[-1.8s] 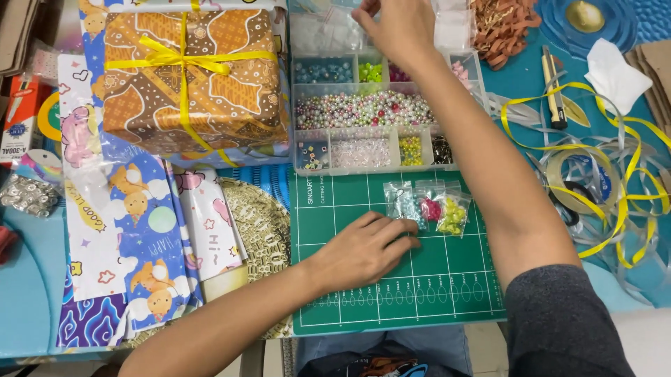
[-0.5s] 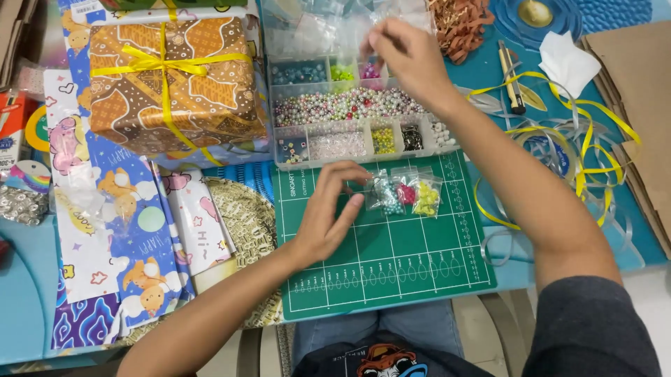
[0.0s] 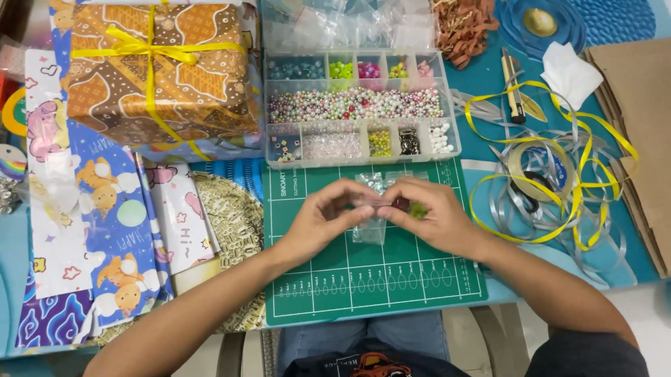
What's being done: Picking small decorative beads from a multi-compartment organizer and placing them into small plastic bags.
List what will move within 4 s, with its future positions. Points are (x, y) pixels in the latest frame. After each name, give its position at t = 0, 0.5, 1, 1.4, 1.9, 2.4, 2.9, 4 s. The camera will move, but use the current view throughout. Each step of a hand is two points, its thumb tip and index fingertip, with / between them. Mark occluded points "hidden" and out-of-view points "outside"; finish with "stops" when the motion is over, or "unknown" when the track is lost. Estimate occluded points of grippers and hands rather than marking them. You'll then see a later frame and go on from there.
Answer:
small clear plastic zip bag: (369, 219) (383, 211) (370, 203) (368, 199) (363, 212) (358, 205) (356, 180) (361, 186)
left hand: (377, 213)/(381, 194) (378, 237)/(381, 179) (379, 229)/(367, 185) (374, 220)/(361, 184) (378, 230)/(373, 206) (370, 214)/(363, 195) (361, 193)/(359, 168) (367, 204)/(360, 171)
right hand: (381, 209)/(381, 209) (385, 197)/(381, 197) (417, 195)/(493, 184) (384, 231)/(381, 213) (359, 235)/(363, 216) (372, 219)/(366, 211) (501, 101)/(485, 102) (446, 123)/(444, 120)

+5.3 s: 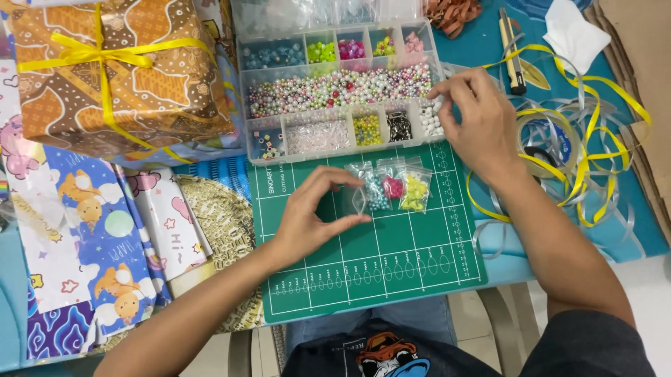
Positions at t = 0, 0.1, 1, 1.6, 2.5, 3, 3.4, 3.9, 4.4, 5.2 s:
small clear plastic zip bag: (358, 199) (354, 196) (350, 190) (348, 187) (346, 186) (344, 186) (344, 185) (345, 184) (341, 187) (373, 185)
left hand: (368, 223)/(361, 185) (366, 215)/(357, 180) (360, 211)/(350, 175) (355, 208)/(348, 173) (353, 204)/(345, 167) (353, 206)/(343, 167) (351, 206)/(343, 168) (352, 204)/(344, 167) (337, 183)/(349, 162) (373, 182)/(384, 167)
right hand: (450, 96)/(438, 94) (449, 95)/(443, 100) (339, 95)/(330, 87) (343, 61)/(330, 62) (314, 78)/(300, 74) (337, 94)/(320, 88) (331, 81)/(326, 73) (306, 90)/(314, 84) (379, 123)/(387, 112) (384, 165)/(377, 163)

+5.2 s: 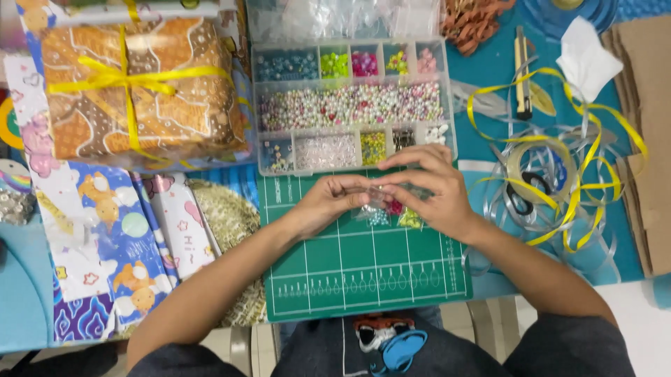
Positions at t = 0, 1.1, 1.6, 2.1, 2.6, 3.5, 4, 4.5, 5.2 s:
right hand: (385, 186)/(379, 184) (351, 111)/(349, 102) (348, 97)/(349, 105) (390, 150)/(397, 143) (388, 182)/(380, 178) (379, 108)/(385, 98) (391, 103)/(391, 99) (395, 109)/(388, 105) (393, 112)/(391, 104)

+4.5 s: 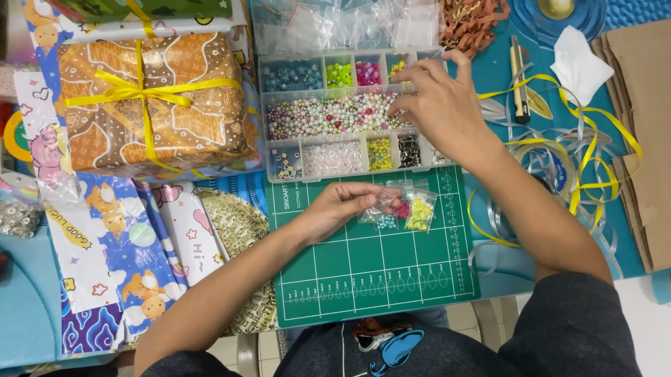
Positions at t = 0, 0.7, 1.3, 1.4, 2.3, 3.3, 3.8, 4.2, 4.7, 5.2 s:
right hand: (401, 115)/(394, 112) (399, 118)/(397, 111) (396, 115)/(402, 103) (396, 117)/(406, 105) (395, 191)/(385, 188) (333, 114)/(325, 113) (312, 96)/(313, 102) (327, 81)/(327, 97) (334, 94)/(331, 99) (336, 95)/(334, 92)

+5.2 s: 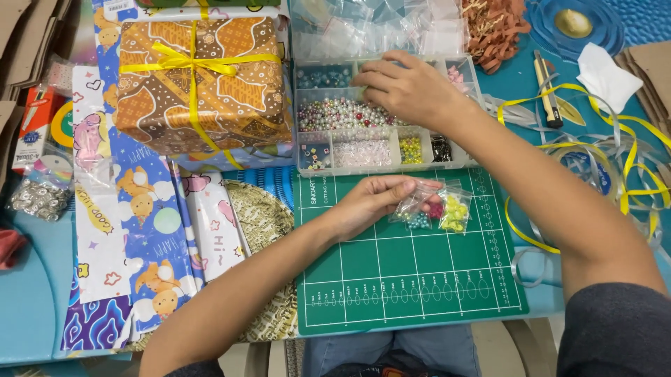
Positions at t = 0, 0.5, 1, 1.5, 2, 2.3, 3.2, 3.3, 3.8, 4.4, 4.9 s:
small pale gold pearl bead: hidden (424, 160) (431, 176) (440, 178) (437, 179) (434, 182) hidden hidden hidden hidden hidden
left hand: (414, 187)/(436, 189) (418, 186)/(437, 180) (415, 185)/(429, 177) (419, 189)/(432, 181) (420, 190)/(435, 185) (421, 189)/(435, 186) (422, 190)/(443, 185) stops
right hand: (368, 93)/(365, 90) (422, 161)/(416, 163) (433, 176)/(421, 177) (443, 180)/(428, 176) (443, 179)/(426, 175) (438, 182)/(422, 175) (406, 118)/(406, 122) (398, 122)/(399, 127) (403, 123)/(405, 130) (423, 125)/(414, 124) (435, 109)/(422, 97)

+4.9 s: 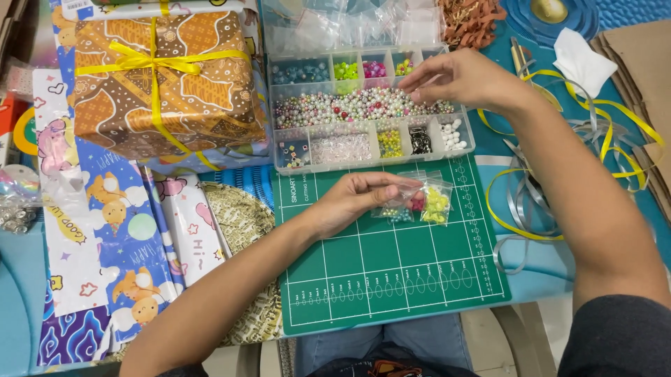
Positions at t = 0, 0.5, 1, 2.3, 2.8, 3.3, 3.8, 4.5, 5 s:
right hand: (411, 101)/(398, 89) (428, 171)/(427, 132) (418, 177)/(418, 148) (426, 136)/(422, 124) (378, 108)/(396, 127) (375, 111)/(398, 130) (377, 116)/(371, 120) (385, 117)/(382, 118) (403, 116)/(400, 108)

